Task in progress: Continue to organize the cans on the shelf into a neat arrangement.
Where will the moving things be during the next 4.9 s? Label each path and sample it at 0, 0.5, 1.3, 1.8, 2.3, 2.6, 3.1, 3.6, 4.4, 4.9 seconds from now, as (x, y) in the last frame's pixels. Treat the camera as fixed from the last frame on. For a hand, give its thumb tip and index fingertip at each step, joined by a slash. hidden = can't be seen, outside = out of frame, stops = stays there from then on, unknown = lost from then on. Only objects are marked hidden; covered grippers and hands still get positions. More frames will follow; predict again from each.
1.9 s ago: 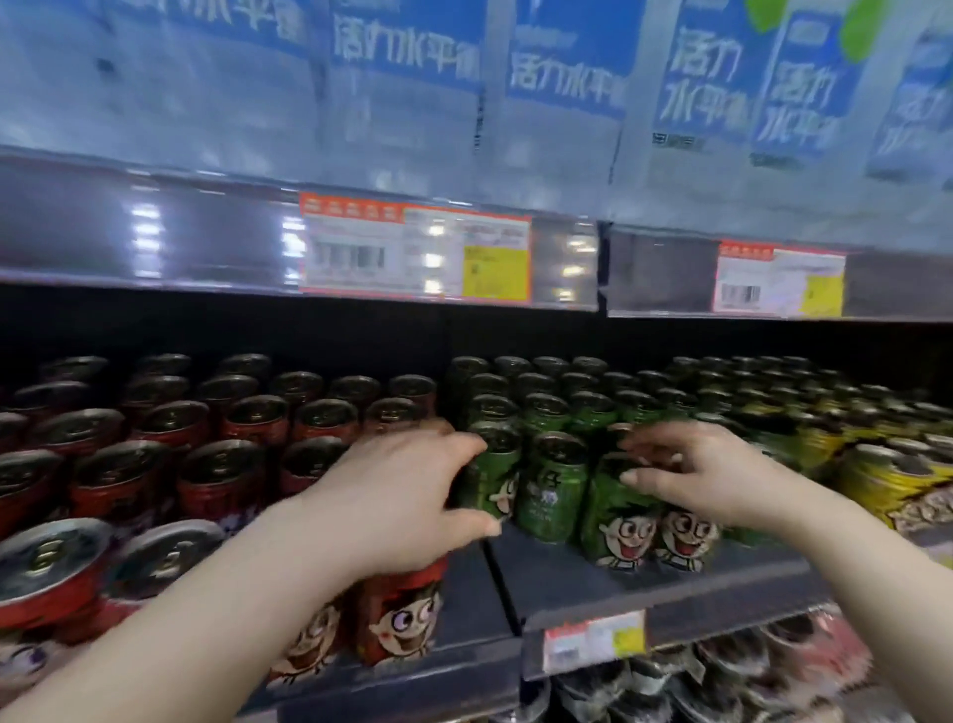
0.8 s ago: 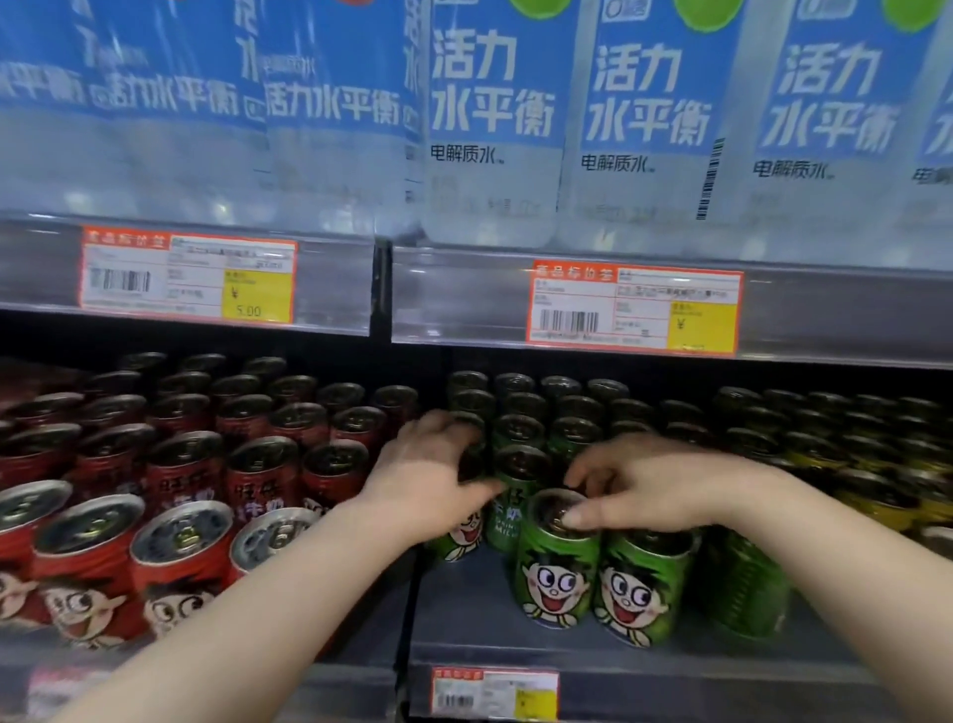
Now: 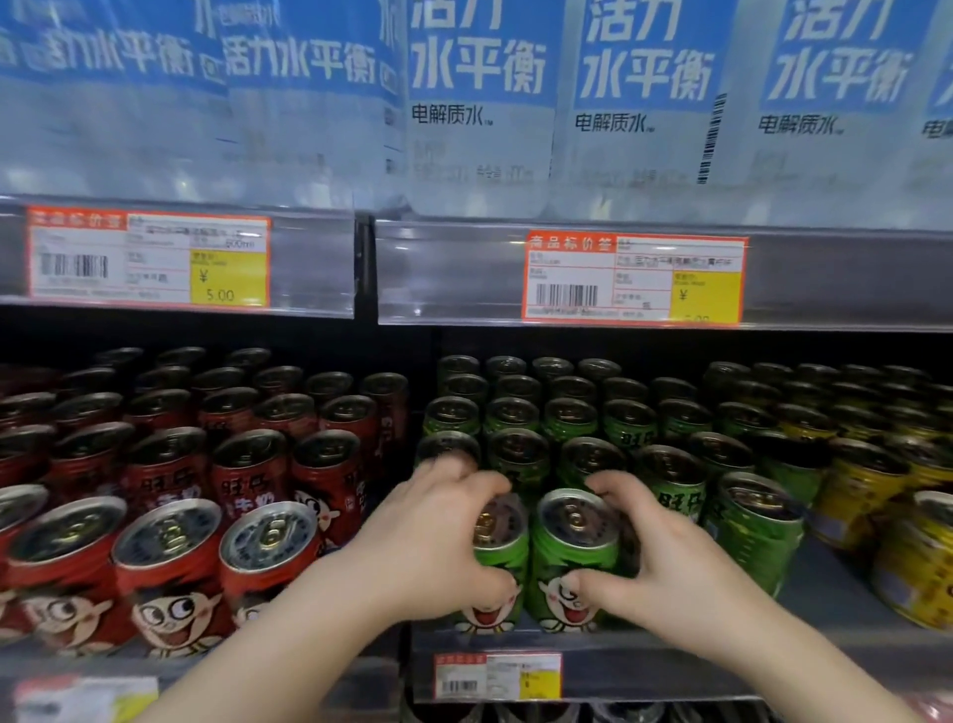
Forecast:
green cartoon milk can: (488, 564) (448, 574) (452, 557) stops
green cartoon milk can: (573, 559) (532, 556) stops
green cartoon milk can: (753, 532) (753, 532) (753, 532) (683, 549) (618, 548) (606, 559) (612, 567) (645, 558) (631, 560) (631, 560)
green cartoon milk can: (789, 470) (789, 470) (789, 470) (789, 470) (789, 470) (789, 470) (789, 470) (778, 487) (715, 551) (725, 532)
left hand: (518, 571)/(522, 457) (582, 564)/(554, 430) (580, 551)/(555, 444) (582, 550)/(554, 447) (553, 600)/(555, 451) (568, 589)/(562, 463) (573, 571)/(565, 467) (661, 596)/(635, 458) stops
right hand: (558, 576)/(570, 475) (575, 480)/(582, 418) (648, 491)/(620, 424) (653, 551)/(654, 479) (616, 585)/(616, 483) (607, 600)/(621, 493) (620, 610)/(618, 505) (755, 504)/(755, 421) (708, 609)/(695, 486) (719, 566)/(726, 472)

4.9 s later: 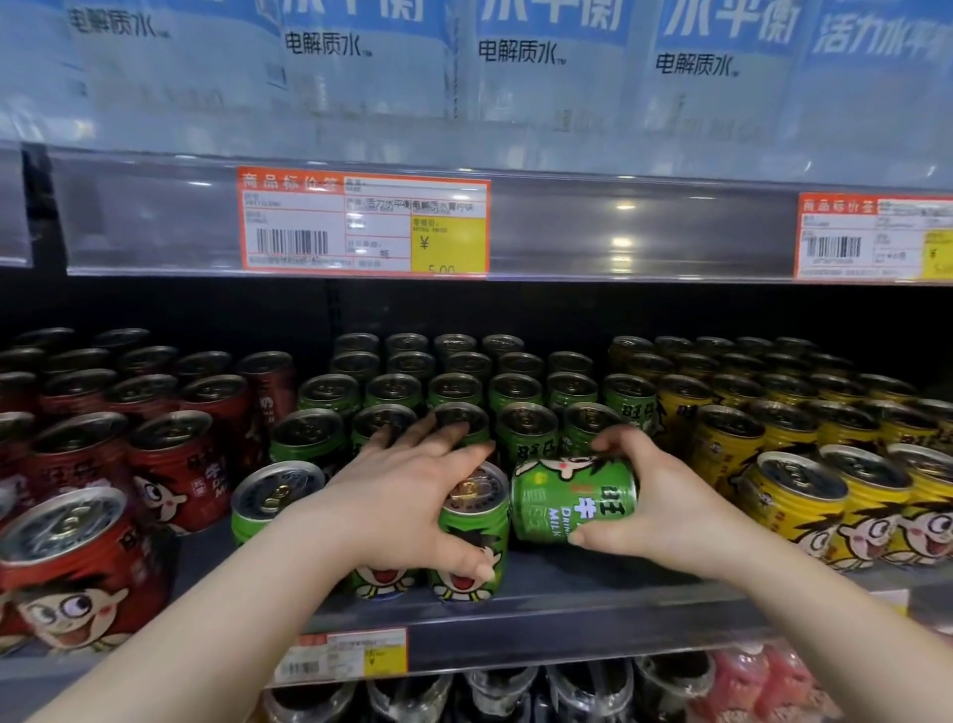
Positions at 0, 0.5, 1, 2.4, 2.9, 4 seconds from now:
green cartoon milk can: (277, 517) (277, 517) (277, 517) (277, 517) (277, 517) (285, 536)
green cartoon milk can: (573, 499) (557, 522) stops
green cartoon milk can: (631, 413) (631, 413) (631, 413) (630, 509) (631, 521) (602, 534)
left hand: (496, 562)/(498, 428) (499, 566)/(497, 429) (442, 496)/(412, 426) (503, 428)/(501, 397) (456, 473)/(443, 437) (332, 563)/(295, 442)
right hand: (563, 533)/(583, 440) (553, 542)/(533, 436) (534, 561)/(507, 446) (612, 514)/(601, 436) (626, 541)/(594, 436) (539, 550)/(519, 430)

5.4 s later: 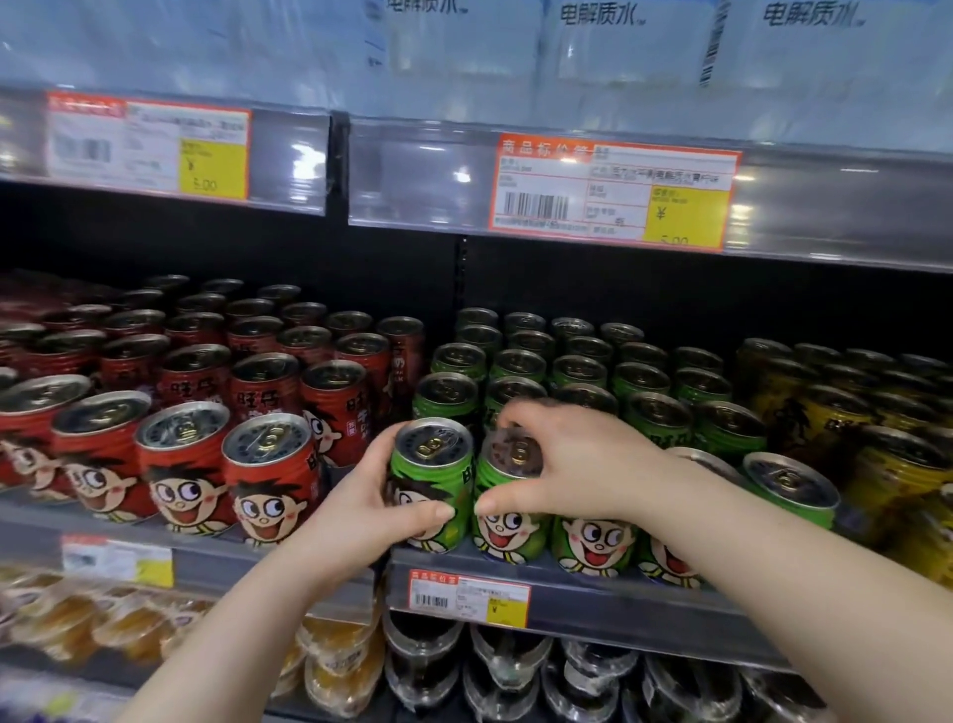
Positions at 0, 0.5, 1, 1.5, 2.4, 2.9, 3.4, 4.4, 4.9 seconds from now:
green cartoon milk can: (682, 529) (682, 529) (692, 516) (698, 513) (691, 513) stops
green cartoon milk can: (786, 504) (786, 504) (786, 504) (825, 521) (791, 518) (783, 521) stops
left hand: (456, 516)/(437, 419) (508, 505)/(485, 421) (553, 522)/(513, 439) (564, 512)/(508, 446) (708, 519)/(697, 420) (692, 453)/(662, 398) (644, 441)/(596, 392) (620, 432)/(595, 390) (522, 403)/(523, 374)
right hand: (469, 507)/(482, 411) (598, 535)/(564, 419) (689, 532)/(671, 428) (763, 470)/(733, 420) (770, 558)/(772, 470) (806, 450)/(767, 437) (698, 349)/(713, 350) (682, 363)/(684, 374) (612, 423)/(603, 383)

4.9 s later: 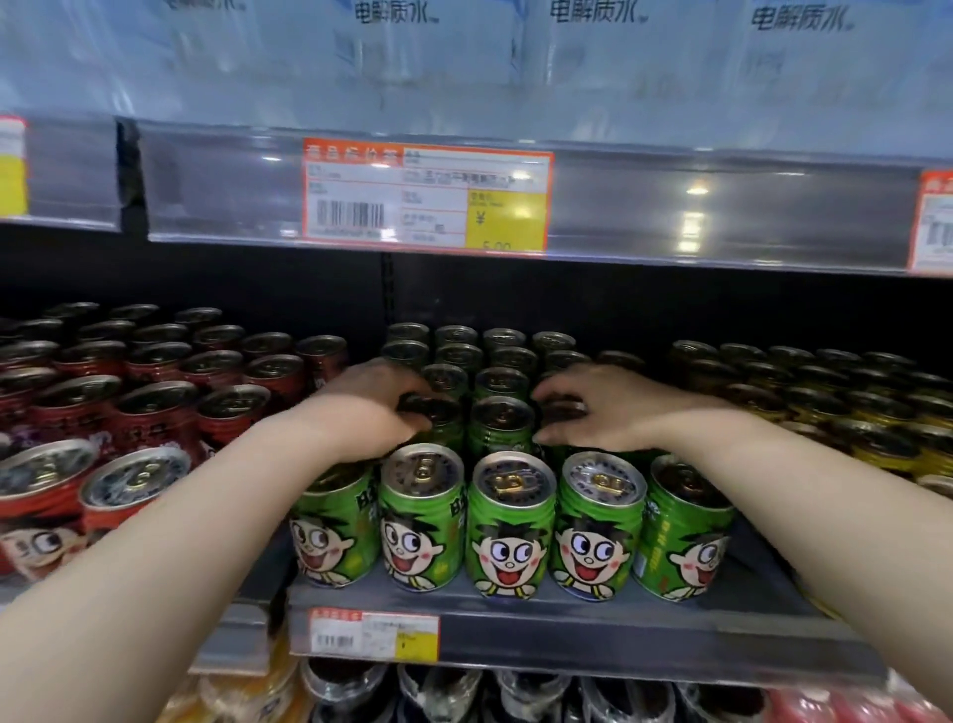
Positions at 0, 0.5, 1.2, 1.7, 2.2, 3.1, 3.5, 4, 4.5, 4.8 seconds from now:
green cartoon milk can: (421, 516) (421, 516) (421, 516) (421, 516) (421, 516) (421, 516) (411, 521) (373, 547) stops
red cartoon milk can: (138, 499) (138, 499) (138, 499) (138, 499) (138, 499) (138, 499) (138, 499) (138, 499) (144, 523) (154, 528)
red cartoon milk can: (236, 434) (236, 434) (236, 434) (236, 434) (236, 434) (236, 434) (236, 434) (236, 434) (236, 434) (236, 414)
left hand: (433, 419)/(439, 389) (394, 430)/(389, 399) (396, 419)/(383, 381) (519, 430)/(527, 399) (457, 416)/(458, 394) (354, 533)/(367, 427) (355, 532)/(338, 402) (86, 456)/(148, 406) (72, 516)/(120, 421) (98, 423)/(115, 375)
right hand: (528, 434)/(523, 393) (485, 445)/(477, 396) (462, 404)/(454, 378) (572, 436)/(569, 409) (613, 424)/(611, 397) (415, 541)/(406, 435) (411, 526)/(383, 452) (145, 515)/(171, 429) (86, 494)/(133, 427) (170, 431)/(203, 373)

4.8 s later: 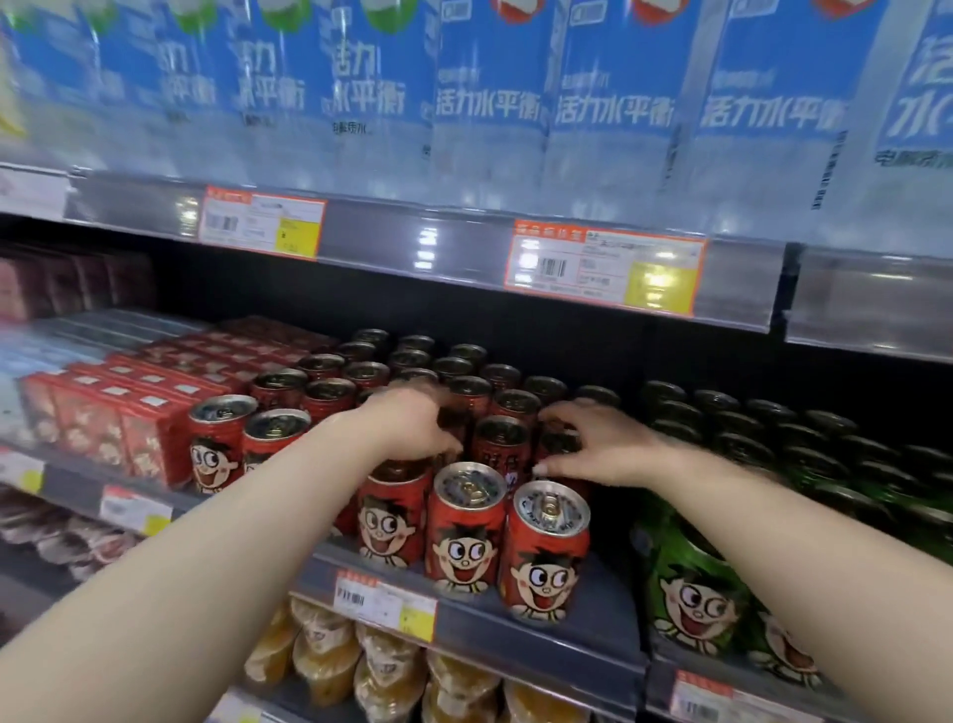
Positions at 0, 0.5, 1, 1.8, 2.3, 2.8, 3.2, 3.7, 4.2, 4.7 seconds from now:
left hand: (465, 445)/(460, 403) (456, 456)/(459, 401) (453, 457)/(464, 412) (370, 411)/(386, 374) (380, 412)/(392, 393) (337, 411)/(347, 378) (336, 370)/(345, 353) (361, 366)/(364, 357) (402, 361)/(420, 348) (406, 359)/(415, 361)
right hand: (527, 463)/(531, 412) (492, 450)/(512, 420) (495, 454)/(506, 415) (398, 426)/(422, 386) (396, 436)/(421, 391) (357, 414)/(387, 380) (467, 379)/(477, 370) (513, 418)/(519, 406) (524, 415)/(511, 406) (525, 415)/(514, 408)

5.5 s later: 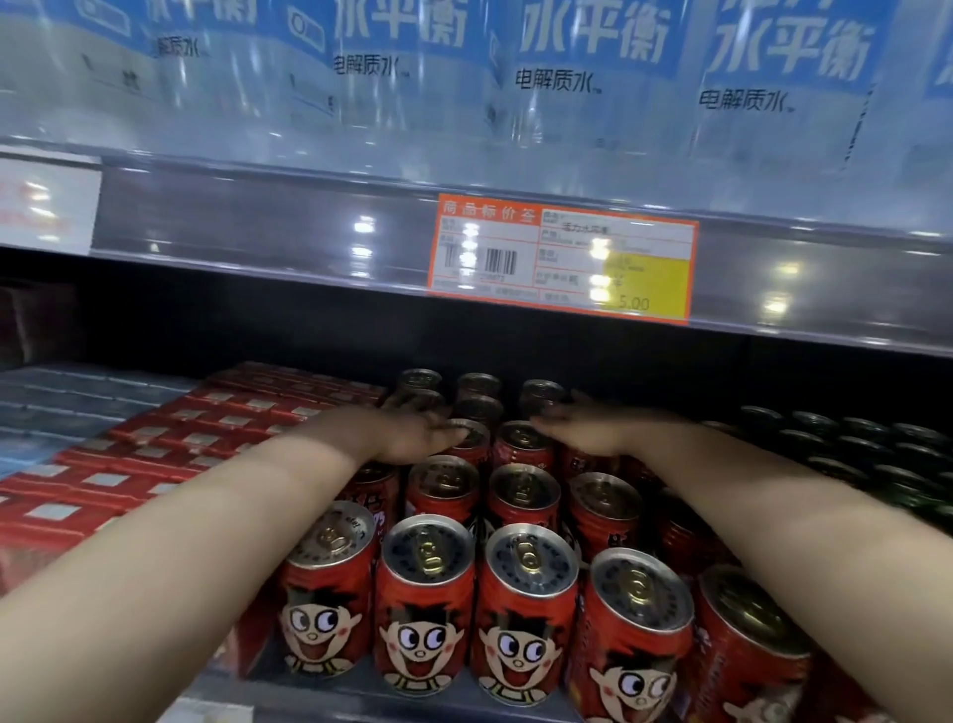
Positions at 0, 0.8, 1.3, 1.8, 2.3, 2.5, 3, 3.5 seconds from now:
left hand: (466, 433)/(449, 406) (464, 434)/(450, 406) (461, 436)/(448, 407) (464, 433)/(451, 404) (469, 436)/(449, 404) (483, 416)/(453, 413) (550, 608)/(562, 504) (542, 530)/(540, 488)
right hand: (530, 417)/(532, 408) (561, 414)/(562, 408) (619, 405)/(619, 413) (699, 393)/(685, 425) (705, 417)/(703, 440) (713, 443)/(707, 441) (710, 607)/(657, 499) (694, 567)/(684, 510)

